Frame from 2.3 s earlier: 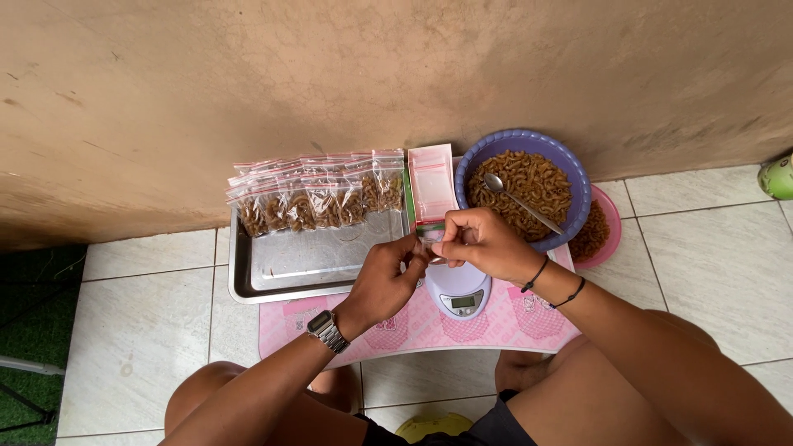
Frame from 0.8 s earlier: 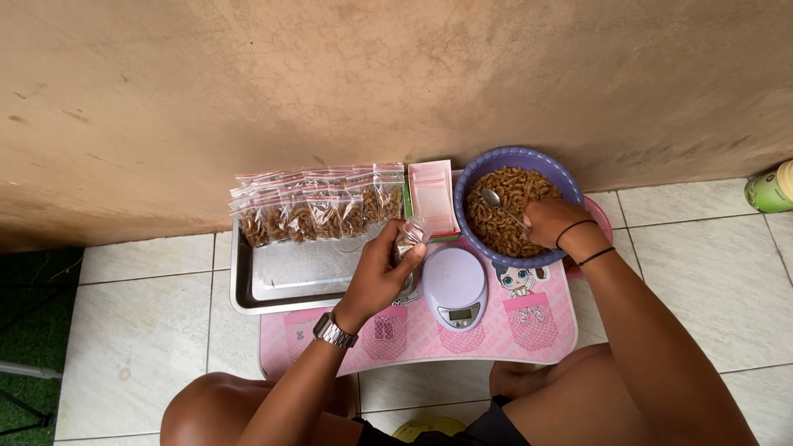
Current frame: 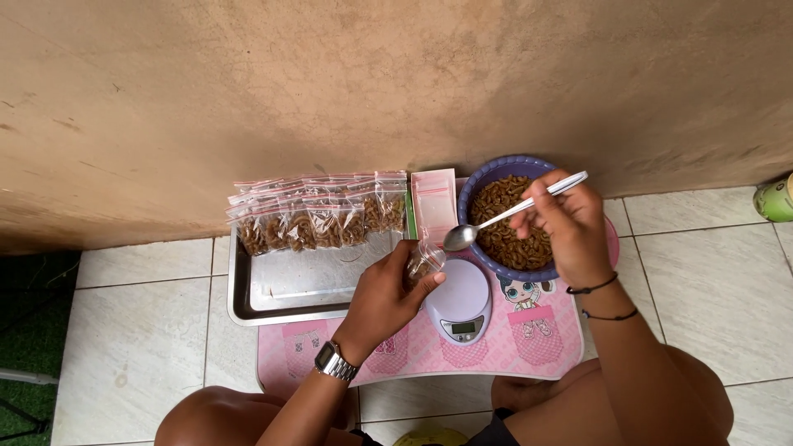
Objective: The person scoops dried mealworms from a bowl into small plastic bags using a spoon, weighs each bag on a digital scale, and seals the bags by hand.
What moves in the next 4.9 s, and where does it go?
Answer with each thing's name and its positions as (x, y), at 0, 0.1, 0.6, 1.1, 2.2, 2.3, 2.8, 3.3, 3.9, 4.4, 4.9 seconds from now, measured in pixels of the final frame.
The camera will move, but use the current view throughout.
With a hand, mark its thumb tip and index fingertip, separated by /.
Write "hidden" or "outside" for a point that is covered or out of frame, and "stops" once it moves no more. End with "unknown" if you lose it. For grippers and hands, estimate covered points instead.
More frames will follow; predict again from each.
metal spoon: (511, 213) (497, 219) (482, 227) (479, 227) (526, 196) (553, 184) (504, 216) (486, 228) (487, 230) (514, 207) (545, 195)
left hand: (444, 279)/(422, 253) (448, 279)/(425, 252) (435, 267)/(425, 246) (440, 270)/(417, 238) (444, 273)/(419, 237) stops
right hand: (536, 184)/(525, 196) (521, 194)/(509, 205) (503, 204)/(490, 217) (494, 207)/(484, 219) (558, 169)/(547, 180) (580, 165)/(572, 171) (529, 194)/(516, 205) (500, 215)/(491, 225) (497, 209)/(491, 222) (544, 180)/(533, 193) (563, 179)/(558, 187)

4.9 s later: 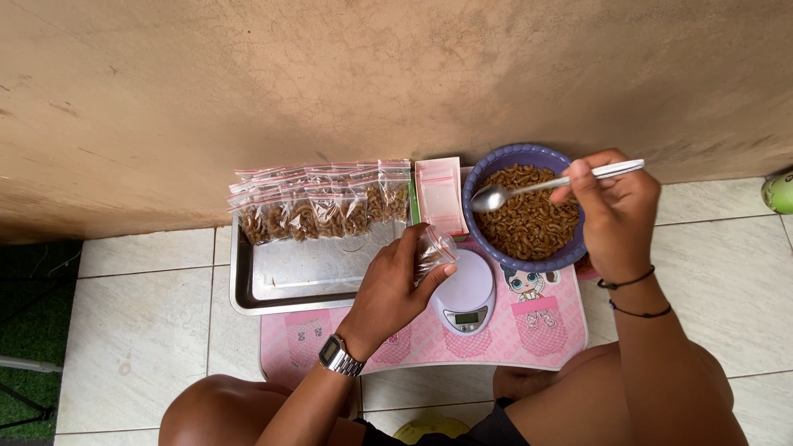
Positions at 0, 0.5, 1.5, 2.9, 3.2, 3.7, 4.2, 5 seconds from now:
metal spoon: (554, 183) (496, 221) (512, 208) (509, 207) (516, 212) stops
small clear zip bag: (434, 253) (434, 252) (434, 254) (432, 264) (437, 273) (440, 279) (438, 271) (434, 258)
left hand: (454, 268)/(430, 229) (448, 264)/(431, 227) (452, 266)/(434, 229) (418, 238)/(429, 244) (431, 248)/(429, 262) (440, 255)/(434, 266) (434, 246)/(434, 254) (437, 276)/(435, 219)
right hand: (573, 167)/(568, 174) (502, 215)/(495, 223) (539, 178)/(530, 191) (504, 242)/(505, 234) (462, 238)/(458, 249) (449, 260)/(448, 262) (452, 251)/(453, 257) (444, 276)/(431, 242)

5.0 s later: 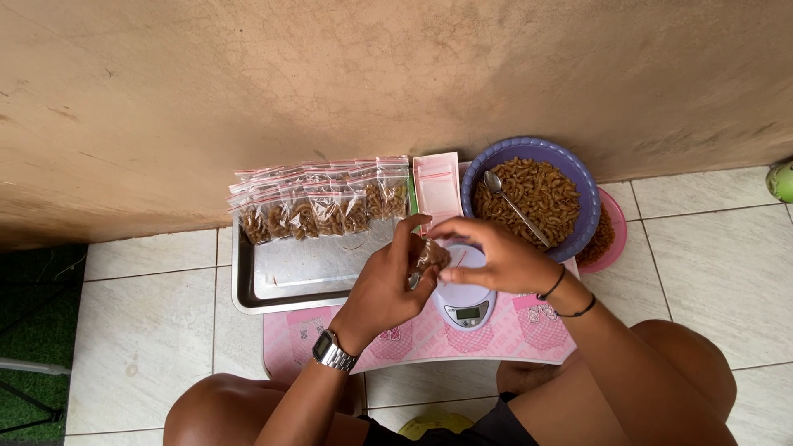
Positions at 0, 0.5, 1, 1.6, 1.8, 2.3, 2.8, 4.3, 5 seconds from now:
small clear zip bag: (431, 256) (444, 250) (432, 243) (450, 245) (458, 268) (460, 274) (460, 274) (451, 268) (438, 248)
left hand: (435, 274)/(432, 217) (445, 267)/(432, 222) (434, 255)/(428, 223) (434, 251)/(414, 215) (434, 253)/(417, 216) (436, 259)/(425, 220) (436, 264)/(428, 225) (455, 292)/(443, 270) (438, 263)/(427, 256)
right hand: (442, 273)/(429, 240) (448, 270)/(442, 257) (435, 275)/(438, 251) (466, 259)/(452, 238) (475, 271)/(455, 252) (466, 254)/(458, 229) (466, 260)/(462, 242) (463, 286)/(462, 255) (501, 340)/(484, 326)

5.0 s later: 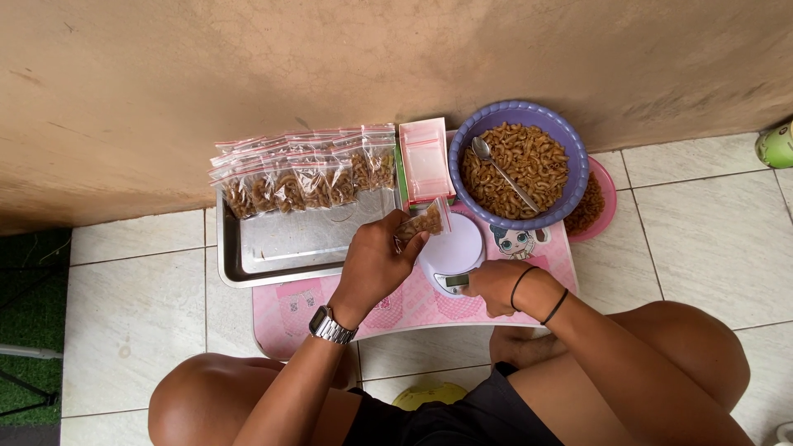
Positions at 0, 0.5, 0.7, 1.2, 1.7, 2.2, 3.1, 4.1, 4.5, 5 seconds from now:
small clear zip bag: (425, 222) (428, 222) (428, 222) (431, 225) (428, 226) (424, 225) (385, 223) (357, 219) stops
lavender digital scale: (451, 254) (451, 254) (451, 254) (451, 254) (451, 254) (451, 254) (443, 257) (440, 241) (466, 232) (465, 239)
left hand: (425, 237)/(413, 231) (427, 238)/(418, 230) (428, 239)/(418, 231) (430, 241)/(421, 233) (429, 242)/(418, 238) (424, 242)/(412, 236) (391, 235)/(375, 221) (399, 211)/(407, 208) (417, 216)/(407, 210) (423, 221)/(408, 218)
right hand: (492, 315)/(475, 302) (486, 327)/(470, 298) (483, 324)/(471, 299) (479, 271)/(489, 276) (477, 264)/(493, 264) (462, 263)/(461, 241) (423, 271)/(426, 217) (475, 230)/(430, 177) (512, 204)/(505, 211) (515, 202)/(507, 213)

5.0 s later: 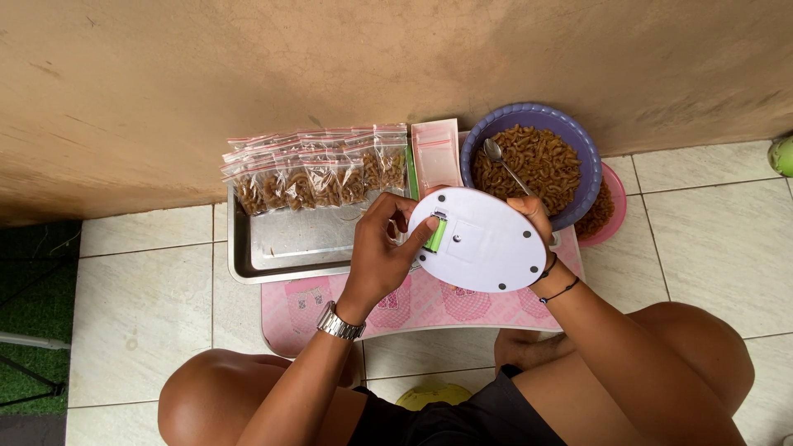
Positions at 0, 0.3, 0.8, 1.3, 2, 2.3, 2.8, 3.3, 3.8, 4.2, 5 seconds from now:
lavender digital scale: (477, 239) (476, 238) (479, 240) (489, 238) (458, 266) (460, 263) stops
left hand: (434, 221)/(419, 217) (439, 221)/(422, 214) (440, 224)/(423, 213) (447, 240)/(430, 213) (406, 228)/(408, 197) (404, 227)/(407, 209) (408, 233)/(410, 223) (409, 238)/(415, 228) (411, 240)/(419, 233) (412, 240)/(419, 234) (416, 245)/(424, 237)
right hand: (524, 204)/(516, 215) (519, 203)/(510, 214) (520, 202)/(509, 217) (525, 196)/(513, 215) (436, 284)/(433, 227) (439, 282)/(435, 231) (437, 274)/(441, 225) (454, 268)/(455, 237) (502, 322)/(481, 305) (498, 333)/(485, 303) (498, 298)/(496, 287)

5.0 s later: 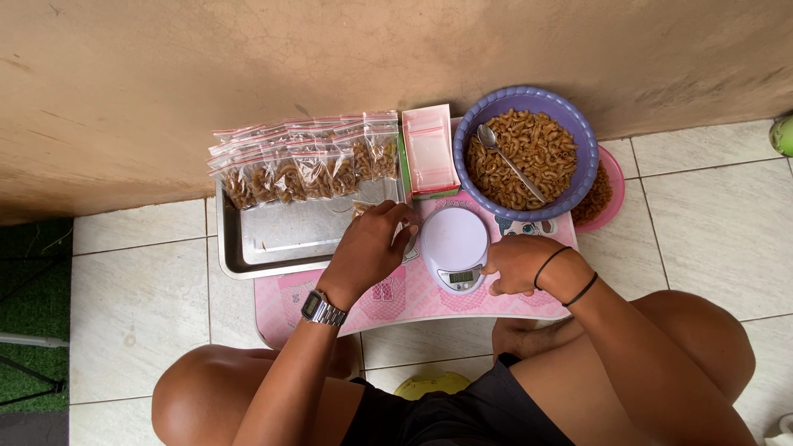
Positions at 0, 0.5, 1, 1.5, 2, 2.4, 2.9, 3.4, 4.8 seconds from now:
small clear zip bag: (362, 208) (362, 208) (362, 208) (386, 216) (439, 222) (443, 236) (444, 234) (448, 237) (450, 241)
left hand: (407, 236)/(415, 227) (406, 235)/(415, 227) (404, 230)/(411, 220) (380, 222)/(378, 210) (432, 240)/(426, 211) (442, 258)/(433, 209) (434, 251)/(434, 205) (428, 229)/(428, 197) (431, 234)/(435, 210)
right hand: (492, 287)/(490, 276) (486, 278)/(482, 264) (483, 266)/(482, 258) (483, 258)/(483, 254) (450, 245)/(442, 201) (457, 250)/(455, 236) (449, 251)/(448, 235) (460, 242)/(457, 224) (473, 241)/(466, 231)

